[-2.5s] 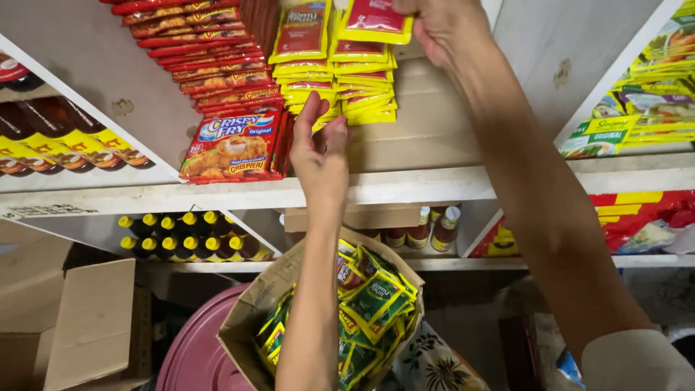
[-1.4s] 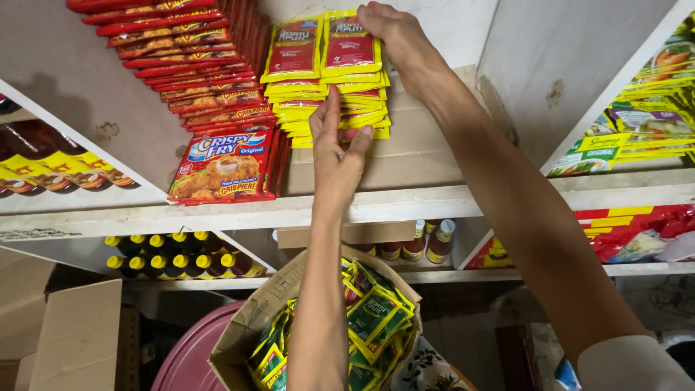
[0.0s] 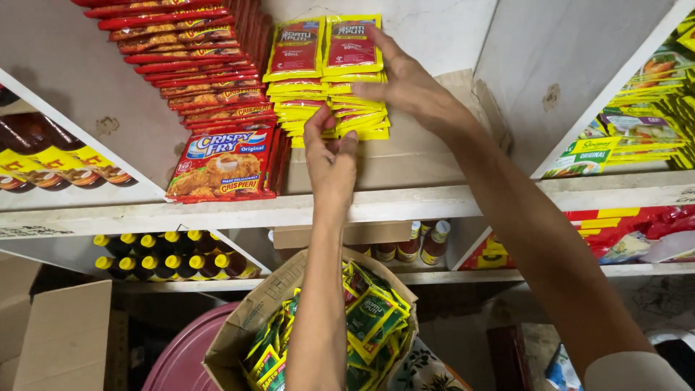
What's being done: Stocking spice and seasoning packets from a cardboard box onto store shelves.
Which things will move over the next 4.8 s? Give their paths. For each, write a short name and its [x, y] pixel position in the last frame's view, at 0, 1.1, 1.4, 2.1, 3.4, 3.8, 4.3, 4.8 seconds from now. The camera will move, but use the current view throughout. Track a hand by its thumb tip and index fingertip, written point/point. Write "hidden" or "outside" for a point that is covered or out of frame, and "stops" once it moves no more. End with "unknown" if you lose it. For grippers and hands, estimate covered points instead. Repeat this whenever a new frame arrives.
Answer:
red and yellow Datu Puti sachet: [353, 46] [353, 50] [340, 33] stops
red and yellow Datu Puti sachet: hidden hidden hidden hidden [325, 269] [325, 270] [306, 264] [267, 271]
left hand: [353, 136]/[327, 107] [359, 140]/[335, 109] [381, 215]/[378, 196] [381, 272]/[376, 259] [298, 277]/[300, 273] [288, 277]/[278, 268] [303, 273]/[299, 267] [261, 278]/[256, 261]
right hand: [355, 92]/[368, 28] [360, 115]/[370, 31] [376, 92]/[395, 33] [231, 350]/[209, 341] [327, 261]/[318, 250] [322, 264]/[322, 256] [306, 248]/[306, 241] [321, 241]/[315, 236]

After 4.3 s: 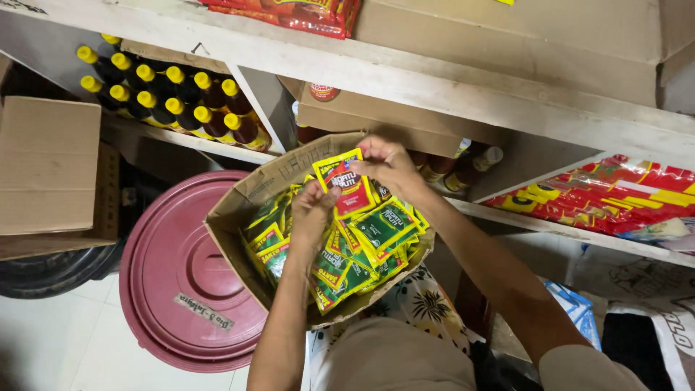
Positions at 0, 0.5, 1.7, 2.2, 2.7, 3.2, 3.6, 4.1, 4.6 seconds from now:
red and yellow Datu Puti sachet: [345, 184] [306, 179] [280, 182] [311, 183] [328, 190] [334, 201] [343, 201] [360, 184] outside
left hand: [338, 192]/[335, 184] [298, 186]/[295, 164] [276, 194]/[258, 165] [309, 194]/[297, 171] [304, 191]/[314, 180] [302, 194]/[320, 179] [315, 198]/[326, 181] [365, 216]/[347, 163] [416, 28]/outside
right hand: [352, 167]/[353, 158] [366, 163]/[361, 155] [329, 174]/[334, 160] [348, 163]/[338, 157] [340, 175]/[341, 180] [350, 209]/[347, 185] [370, 217]/[350, 189] [393, 204]/[373, 173] outside

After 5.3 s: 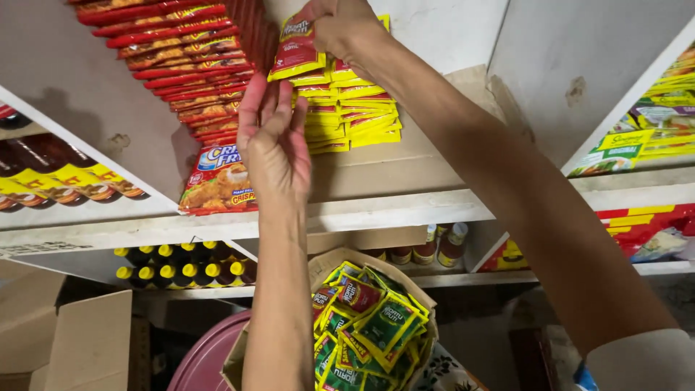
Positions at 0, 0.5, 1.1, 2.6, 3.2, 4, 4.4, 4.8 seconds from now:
red and yellow Datu Puti sachet: [357, 293] [357, 293] [357, 293] [357, 293] [340, 287] [322, 280] [326, 272] [320, 277]
left hand: [284, 109]/[260, 79] [287, 116]/[264, 82] [286, 118]/[261, 88] [296, 273]/[290, 253] [305, 293]/[290, 290] [293, 283]/[291, 277] [300, 286]/[296, 279] [302, 284]/[299, 278]
right hand: [319, 46]/[298, 25] [323, 44]/[321, 30] [317, 49]/[314, 26] unknown

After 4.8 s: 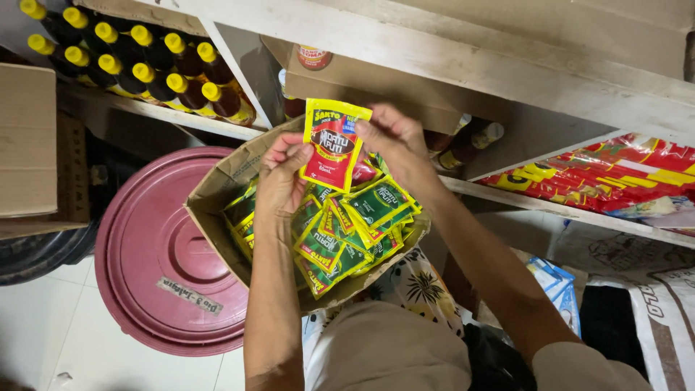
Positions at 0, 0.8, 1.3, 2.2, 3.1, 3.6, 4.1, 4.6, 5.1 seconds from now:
red and yellow Datu Puti sachet: [333, 144] [335, 147] [331, 144] outside outside outside outside outside outside
left hand: [308, 146]/[307, 139] [317, 152]/[311, 146] [311, 157]/[307, 143] outside outside outside outside outside outside
right hand: [363, 122]/[357, 116] [353, 147]/[352, 146] [354, 161]/[351, 125] outside outside outside outside outside outside

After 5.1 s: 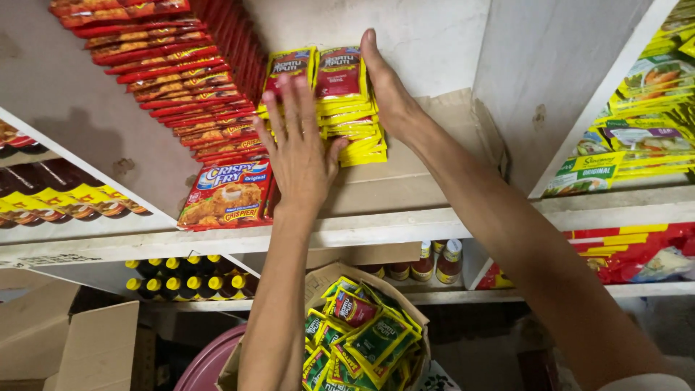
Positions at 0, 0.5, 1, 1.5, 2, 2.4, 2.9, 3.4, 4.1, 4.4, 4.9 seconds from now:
left hand: [340, 138]/[294, 84] [345, 141]/[326, 86] [330, 159]/[320, 141] [353, 149]/[338, 129] [351, 149]/[334, 128] [348, 158]/[334, 134] [323, 164]/[298, 142] [334, 208]/[304, 182] [336, 204]/[306, 176] [343, 200]/[311, 169] [338, 205]/[307, 175]
right hand: [369, 37]/[324, 58] [370, 32]/[326, 53] [377, 34]/[335, 53] [377, 32]/[348, 42] [356, 43]/[321, 52] [365, 37]/[329, 51] [361, 41]/[341, 49] [371, 35]/[370, 31] [381, 35]/[338, 53] [383, 37]/[331, 55] [397, 33]/[382, 35]

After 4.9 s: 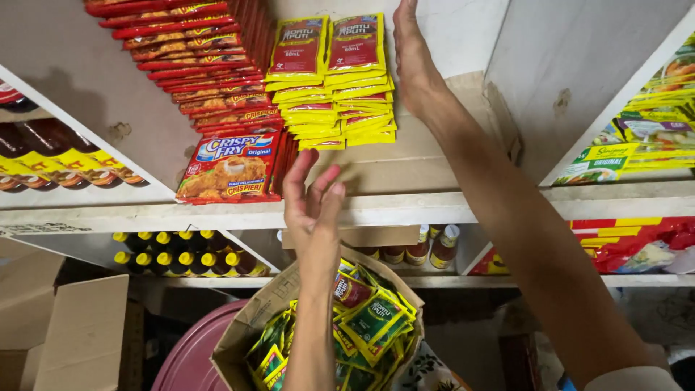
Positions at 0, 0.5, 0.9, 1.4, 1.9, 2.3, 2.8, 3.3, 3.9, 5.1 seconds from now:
red and yellow Datu Puti sachet: [350, 290] [350, 290] [350, 290] [350, 290] [350, 290] [337, 278] [345, 263] [348, 270] [326, 268] [331, 279]
left hand: [340, 186]/[309, 153] [337, 205]/[309, 173] [333, 207]/[304, 175] [330, 209]/[303, 178] [312, 239]/[300, 218] [351, 290]/[344, 281] [369, 310]/[363, 293] [328, 285]/[314, 268] [330, 278]/[328, 271] [308, 271]/[304, 271]
right hand: [413, 4]/[395, 7] [406, 19]/[385, 41] [393, 20]/[378, 38] unknown

